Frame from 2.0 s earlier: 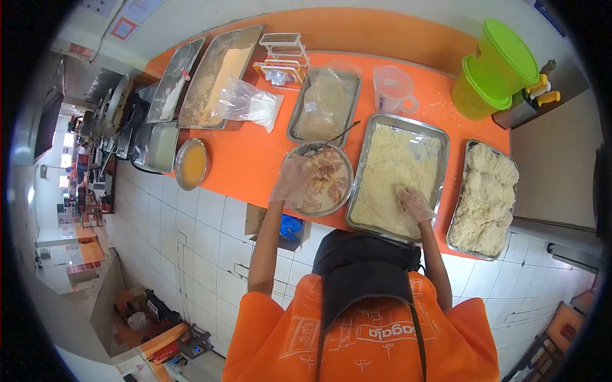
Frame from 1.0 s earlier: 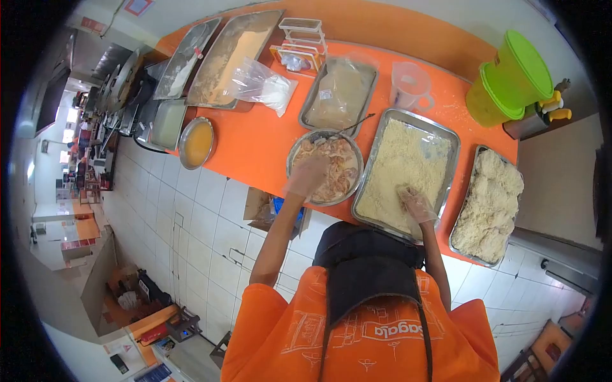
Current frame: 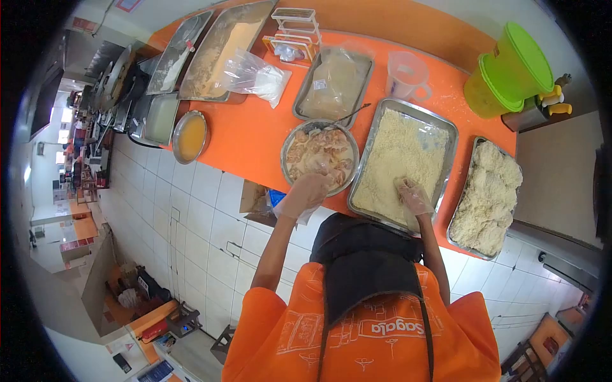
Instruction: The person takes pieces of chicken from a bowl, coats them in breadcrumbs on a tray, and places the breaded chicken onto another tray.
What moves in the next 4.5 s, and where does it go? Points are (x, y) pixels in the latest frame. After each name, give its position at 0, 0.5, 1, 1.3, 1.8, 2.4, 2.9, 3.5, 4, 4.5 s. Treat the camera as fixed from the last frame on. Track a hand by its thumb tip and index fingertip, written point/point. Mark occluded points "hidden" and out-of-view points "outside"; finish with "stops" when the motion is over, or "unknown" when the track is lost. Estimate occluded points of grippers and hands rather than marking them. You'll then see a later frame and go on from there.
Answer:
chicken piece: hidden hidden hidden hidden hidden hidden (316, 162) (317, 157) (297, 159) (296, 160)
left hand: (324, 189)/(327, 184) (316, 164)/(316, 157) (309, 173)/(305, 164) (324, 187)/(323, 183) (317, 174)/(312, 162) (310, 170)/(306, 162) (324, 177)/(323, 172) (325, 173)/(322, 169) (296, 161)/(291, 160) (300, 160)/(297, 154)
right hand: (399, 185)/(401, 188) (399, 182)/(400, 190) (400, 183)/(400, 190) (400, 184)/(402, 190) (401, 182)/(400, 190) (400, 182)/(402, 189) (402, 182)/(402, 189) (397, 189)/(397, 195) (392, 168)/(388, 176) (410, 171)/(404, 176)

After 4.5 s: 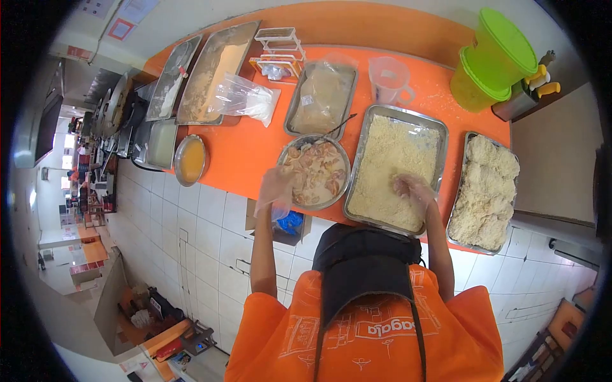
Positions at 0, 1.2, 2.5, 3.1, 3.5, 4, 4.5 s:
chicken piece: (291, 176) (296, 159) (394, 154) (391, 151) (387, 151) (394, 152) (386, 150)
left hand: (293, 175)/(290, 170) (303, 167)/(295, 155) (308, 156)/(308, 151) (301, 164)/(300, 160) (301, 171)/(300, 166) (295, 171)/(294, 166) (297, 179)/(294, 172)
right hand: (401, 175)/(396, 181) (417, 184)/(410, 184) (370, 211)/(366, 187) (379, 169)/(380, 155) (367, 172)/(364, 154) (369, 212)/(364, 192) (379, 165)/(380, 144)

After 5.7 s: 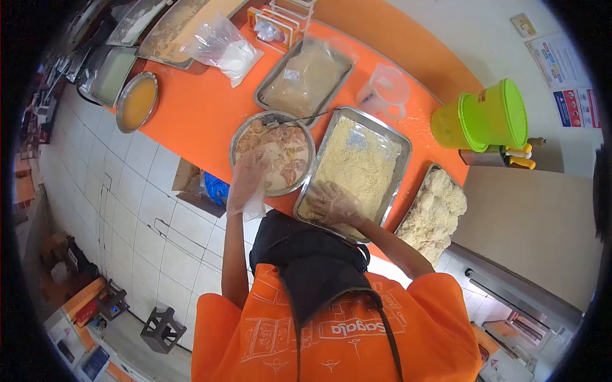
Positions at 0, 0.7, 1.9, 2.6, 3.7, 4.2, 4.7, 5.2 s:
chicken piece: (354, 164) (354, 170) (351, 159) (351, 165) (340, 152) (344, 160) (347, 160) (349, 163)
left hand: (267, 160)/(264, 151) (272, 161)/(270, 150) (280, 161)/(278, 150) (277, 167)/(274, 155) (267, 157)/(269, 152) (282, 154)/(284, 146) (278, 143)/(280, 135) (273, 152)/(277, 142)
right hand: (318, 214)/(312, 199) (342, 178)/(344, 160) (342, 166)/(345, 149) (317, 210)/(312, 200) (328, 160)/(333, 149) (328, 174)/(334, 159) (331, 169)/(338, 146) (343, 197)/(365, 181)

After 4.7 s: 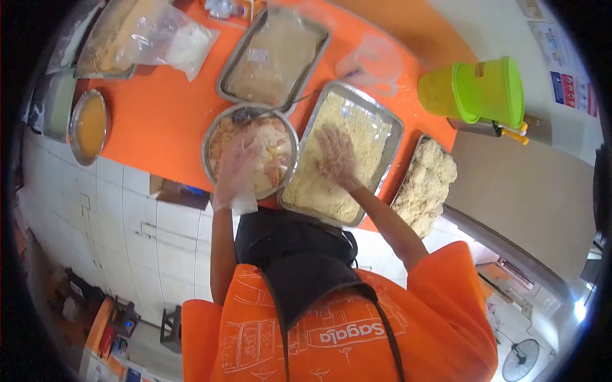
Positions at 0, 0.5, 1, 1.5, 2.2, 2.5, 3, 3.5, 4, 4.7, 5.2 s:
chicken piece: (336, 148) (338, 151) (338, 151) (330, 138) (330, 122) (331, 133) (339, 132) (359, 153) (338, 154) (354, 156) (434, 165)
left hand: (257, 147)/(257, 135) (254, 162)/(256, 146) (254, 172)/(254, 158) (258, 174)/(258, 161) (266, 155)/(265, 146) (267, 165)/(267, 153) (271, 172)/(269, 160) (268, 168)/(263, 157) (272, 172)/(267, 155) (260, 178)/(255, 162) (275, 180)/(272, 165)
right hand: (318, 157)/(323, 131) (334, 184)/(355, 164) (342, 179)/(346, 165) (317, 141)/(321, 125) (315, 125)/(319, 116) (314, 136)/(321, 117) (323, 139)/(326, 118) (333, 156)/(348, 134) (317, 165)/(318, 155) (367, 145)/(361, 135) (444, 168)/(437, 154)

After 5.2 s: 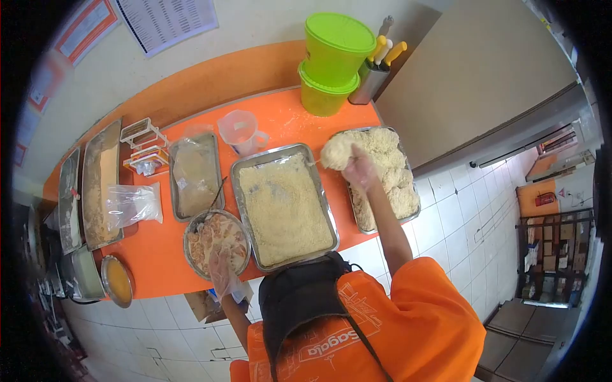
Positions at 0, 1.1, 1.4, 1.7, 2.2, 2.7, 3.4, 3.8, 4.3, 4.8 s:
chicken piece: (337, 152) (349, 145) stops
left hand: (224, 251)/(222, 244) (220, 250)/(217, 245) (219, 255)/(217, 250) (222, 254)/(219, 250) (218, 254)/(218, 250) (224, 253)/(222, 247) (202, 258)/(195, 251) (212, 247)/(203, 241) (195, 249)/(189, 245) (217, 261)/(210, 251)
right hand: (354, 144)/(339, 140) (331, 152)/(337, 144) (337, 157)/(341, 151) (349, 154)/(351, 149) (351, 164)/(351, 157) (335, 166)/(343, 146) (289, 235)/(285, 231) (286, 228)/(292, 232) (285, 226)/(298, 233) (278, 231)/(291, 236)

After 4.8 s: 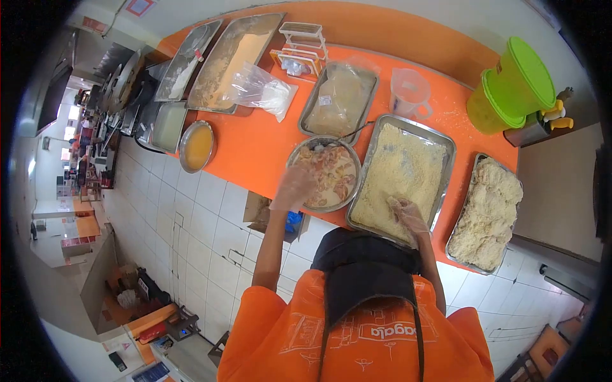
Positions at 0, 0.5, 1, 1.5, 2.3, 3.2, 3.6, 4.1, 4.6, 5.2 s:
chicken piece: hidden (305, 157) (298, 163) (308, 159) (310, 169) (309, 159) (313, 162) (316, 167) (309, 170) (315, 166)
left hand: (312, 187)/(311, 174) (317, 177)/(313, 162) (305, 171)/(298, 159) (320, 174)/(314, 168) (315, 173)/(310, 154) (324, 170)/(314, 163) (317, 176)/(312, 168) (315, 175)/(310, 170) (313, 169)/(317, 165) (320, 176)/(315, 172)

